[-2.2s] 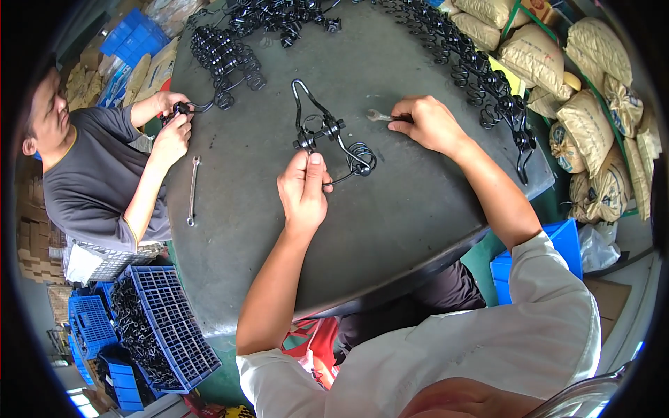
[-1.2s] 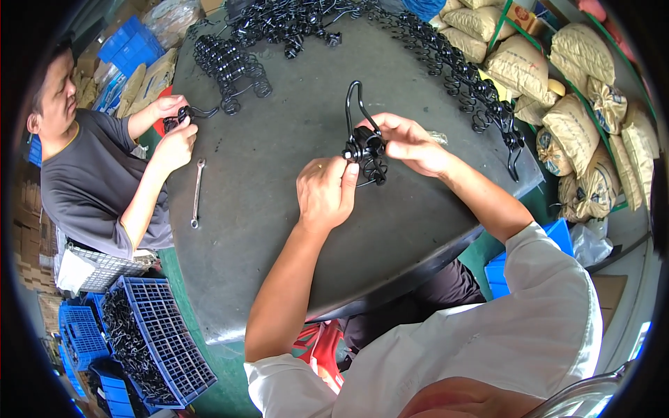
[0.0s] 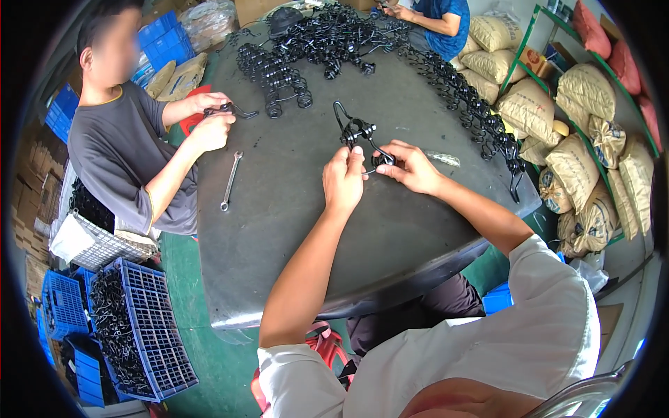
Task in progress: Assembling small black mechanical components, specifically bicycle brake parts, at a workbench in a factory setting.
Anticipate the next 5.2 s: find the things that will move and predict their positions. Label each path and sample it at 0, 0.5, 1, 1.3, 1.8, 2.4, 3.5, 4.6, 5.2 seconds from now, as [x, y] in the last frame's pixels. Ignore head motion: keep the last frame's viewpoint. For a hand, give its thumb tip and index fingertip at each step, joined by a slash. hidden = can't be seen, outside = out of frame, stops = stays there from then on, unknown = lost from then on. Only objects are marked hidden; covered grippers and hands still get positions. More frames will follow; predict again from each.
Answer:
black double-coil spring assembly: [362, 141] [312, 113] [308, 109] [298, 103] [288, 102] [289, 104] [299, 107] [349, 148] [339, 150]
left hand: [357, 145]/[359, 160] [278, 138]/[292, 139] [284, 139]/[282, 143] [284, 139]/[282, 144] [285, 137]/[285, 143] [293, 136]/[290, 141] [273, 146]/[276, 147] [330, 144]/[342, 160] [325, 148]/[340, 153]
right hand: [378, 171]/[376, 156] [331, 128]/[333, 123] [325, 119]/[325, 118] [314, 103]/[317, 109] [299, 101]/[303, 107] [298, 107]/[301, 109] [313, 112]/[315, 113] [360, 146]/[363, 142] [353, 144]/[363, 147]

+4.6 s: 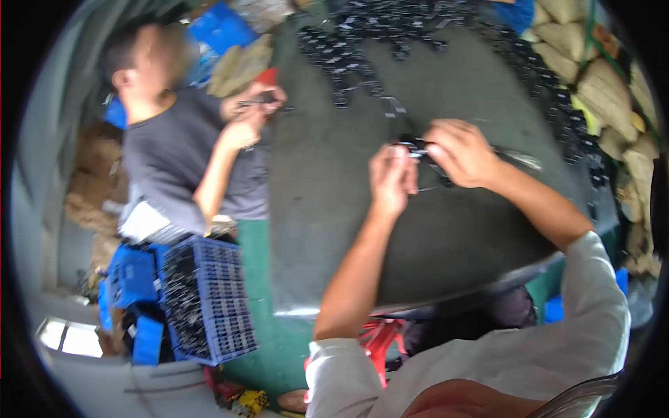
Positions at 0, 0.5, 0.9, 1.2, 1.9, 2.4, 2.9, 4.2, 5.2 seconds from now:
black double-coil spring assembly: [416, 149] [408, 151] [414, 155] [417, 158] [405, 163] [405, 160] [423, 171] [430, 180] [415, 162]
open-end wrench with taped handle: [512, 156] [512, 156] [512, 156] [512, 156] [502, 154] [497, 154] [451, 124] [440, 138] [470, 114]
left hand: [395, 147]/[409, 160] [389, 152]/[407, 153] [385, 146]/[409, 164] [390, 146]/[409, 168] [351, 145]/[386, 172] [354, 144]/[386, 159] [374, 144]/[406, 164] [392, 142]/[420, 164] [376, 132]/[406, 155]
right hand: [428, 149]/[431, 143] [420, 147]/[431, 148] [427, 154]/[437, 149] [429, 154]/[442, 155] [455, 156]/[461, 145] [490, 151]/[484, 141] [452, 132]/[440, 125] [447, 141]/[433, 134] [474, 119]/[464, 111]

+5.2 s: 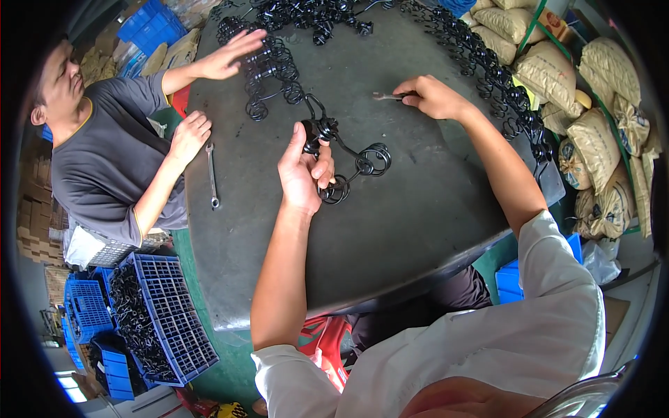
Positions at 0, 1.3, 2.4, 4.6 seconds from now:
black double-coil spring assembly: [334, 152] [265, 131] [269, 105] [269, 105]
left hand: [292, 122]/[326, 143] [208, 137]/[239, 130] [342, 149]/[330, 159] [343, 158]/[334, 166]
right hand: [405, 101]/[393, 93] [295, 129]/[298, 125] [343, 153]/[340, 148] [345, 161]/[344, 154]

